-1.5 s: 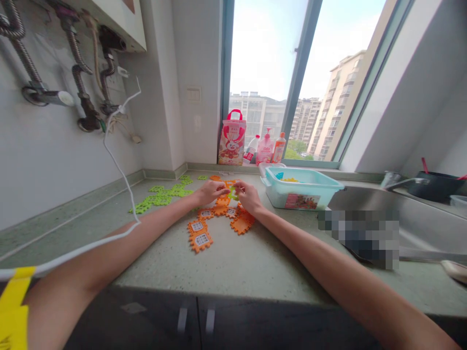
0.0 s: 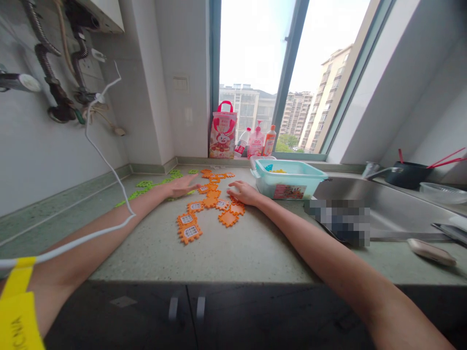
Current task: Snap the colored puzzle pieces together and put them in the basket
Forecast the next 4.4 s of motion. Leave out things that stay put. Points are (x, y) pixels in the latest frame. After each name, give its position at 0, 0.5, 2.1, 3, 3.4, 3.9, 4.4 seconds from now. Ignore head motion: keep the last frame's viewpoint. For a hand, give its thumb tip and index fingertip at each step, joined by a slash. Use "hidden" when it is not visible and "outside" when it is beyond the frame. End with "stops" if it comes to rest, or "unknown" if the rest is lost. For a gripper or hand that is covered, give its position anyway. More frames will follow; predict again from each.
orange puzzle pieces: (189, 227) (189, 227) (189, 227) (189, 227) (189, 227) (194, 214) (206, 211)
left hand: (201, 187)/(198, 175) (212, 181)/(207, 171) unknown
right hand: (227, 191)/(228, 187) (237, 191)/(228, 187) (191, 230)/(183, 214) (203, 213)/(197, 213) (205, 215)/(201, 208) (198, 224)/(195, 215) (208, 219)/(202, 208)

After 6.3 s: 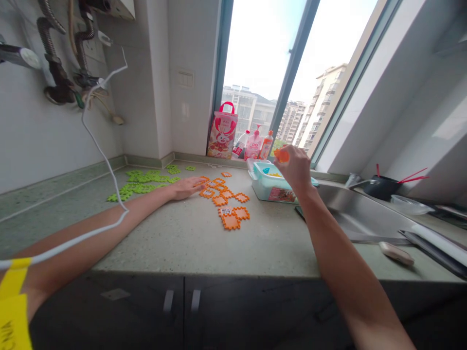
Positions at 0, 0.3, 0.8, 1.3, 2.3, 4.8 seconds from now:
orange puzzle pieces: (282, 156) (291, 174) hidden hidden hidden hidden
orange puzzle pieces: (233, 218) (233, 218) (233, 218) (233, 218) (233, 218) (236, 189)
left hand: (206, 187)/(206, 180) (205, 187)/(206, 182) (205, 189)/(207, 185) (205, 192)/(207, 187) (215, 198)/(221, 196) unknown
right hand: (276, 157)/(277, 152) (292, 156)/(297, 152) (236, 186)/(233, 180) (236, 191)/(234, 184) (228, 194)/(230, 193) (230, 203)/(225, 196)

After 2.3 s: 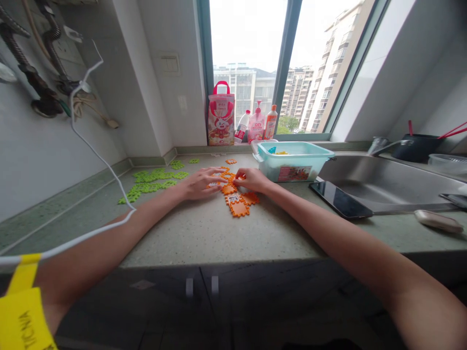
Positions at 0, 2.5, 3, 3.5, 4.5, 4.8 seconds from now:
orange puzzle pieces: (240, 204) (235, 183) (239, 202) (244, 190) (308, 129) hidden
right hand: (235, 181)/(237, 180) (235, 191)/(229, 183) (241, 216)/(235, 205) (234, 200)/(232, 191) (296, 134)/(304, 127) (284, 142)/(285, 144)

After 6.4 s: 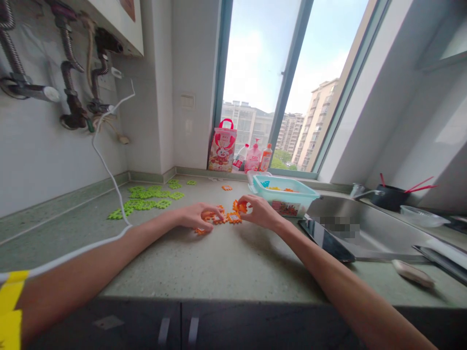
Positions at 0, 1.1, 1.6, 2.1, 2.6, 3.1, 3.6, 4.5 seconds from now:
orange puzzle pieces: (239, 208) (244, 217) (240, 215) (236, 204) (240, 201) (288, 188) (281, 189) hidden
orange and white puzzle pieces: hidden hidden hidden (221, 234) (221, 234) (221, 234) (221, 234) (229, 225)
left hand: (215, 230)/(225, 220) (225, 230)/(230, 208) (227, 233)/(230, 203) (224, 211)/(223, 207) (214, 197)/(211, 198) (215, 201)/(212, 201) (210, 205)/(211, 200) (230, 197)/(228, 190)
right hand: (242, 215)/(239, 209) (244, 225)/(240, 218) (238, 223)/(238, 215) (231, 210)/(235, 205) (240, 205)/(241, 198) (290, 179)/(295, 183) (244, 203)/(238, 191) (233, 239)/(222, 226)

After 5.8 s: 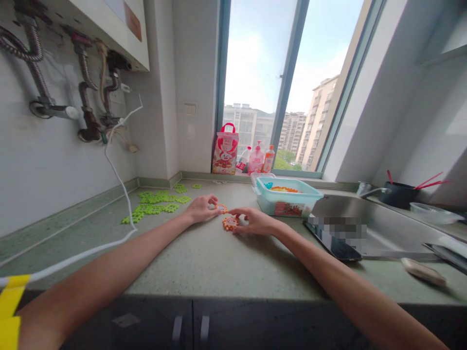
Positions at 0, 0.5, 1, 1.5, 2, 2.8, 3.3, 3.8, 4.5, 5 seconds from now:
orange and white puzzle pieces: (231, 223) (231, 224) (255, 187) hidden hidden hidden hidden hidden hidden hidden
pile of green puzzle pieces: (155, 204) (155, 204) (155, 204) (155, 204) (155, 204) (198, 211) (206, 217) (206, 217) (210, 221) (215, 226)
left hand: (222, 210)/(219, 203) (230, 219)/(231, 200) (220, 200)/(219, 198) (221, 203)/(220, 200) (221, 204)/(219, 202) (209, 211)/(205, 199) (202, 187)/(205, 184) (203, 190)/(198, 182) (211, 208)/(211, 201) (206, 219)/(192, 217)
right hand: (234, 231)/(227, 214) (233, 229)/(231, 217) (257, 195)/(255, 188) (298, 172)/(302, 174) (244, 209)/(243, 213) (243, 218)/(241, 221) (233, 222)/(230, 206) (235, 213)/(231, 206) (240, 213)/(232, 210) (241, 211)/(237, 205)

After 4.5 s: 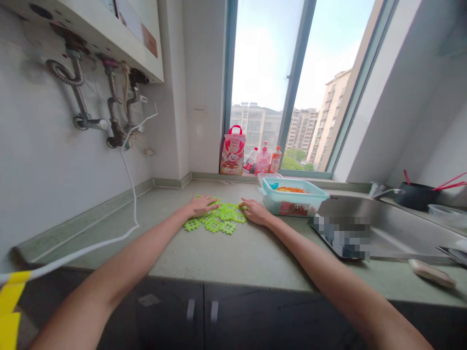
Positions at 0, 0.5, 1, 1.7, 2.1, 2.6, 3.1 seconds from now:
pile of green puzzle pieces: (217, 218) (222, 222) (222, 222) (222, 222) (222, 222) (235, 223) (228, 205)
small stack of green puzzle pieces: hidden (250, 205) (237, 217) (248, 217) (249, 207) (240, 208) (227, 222)
left hand: (219, 206)/(218, 199) (214, 215)/(202, 214) (198, 218)/(205, 207) (209, 223)/(215, 212) (210, 228)/(215, 217) (224, 230)/(230, 210) (213, 202)/(211, 206)
right hand: (245, 211)/(238, 208) (247, 209)/(243, 203) (231, 223)/(227, 219) (245, 226)/(243, 218) (247, 212)/(245, 205) (236, 214)/(235, 206) (227, 229)/(224, 219)

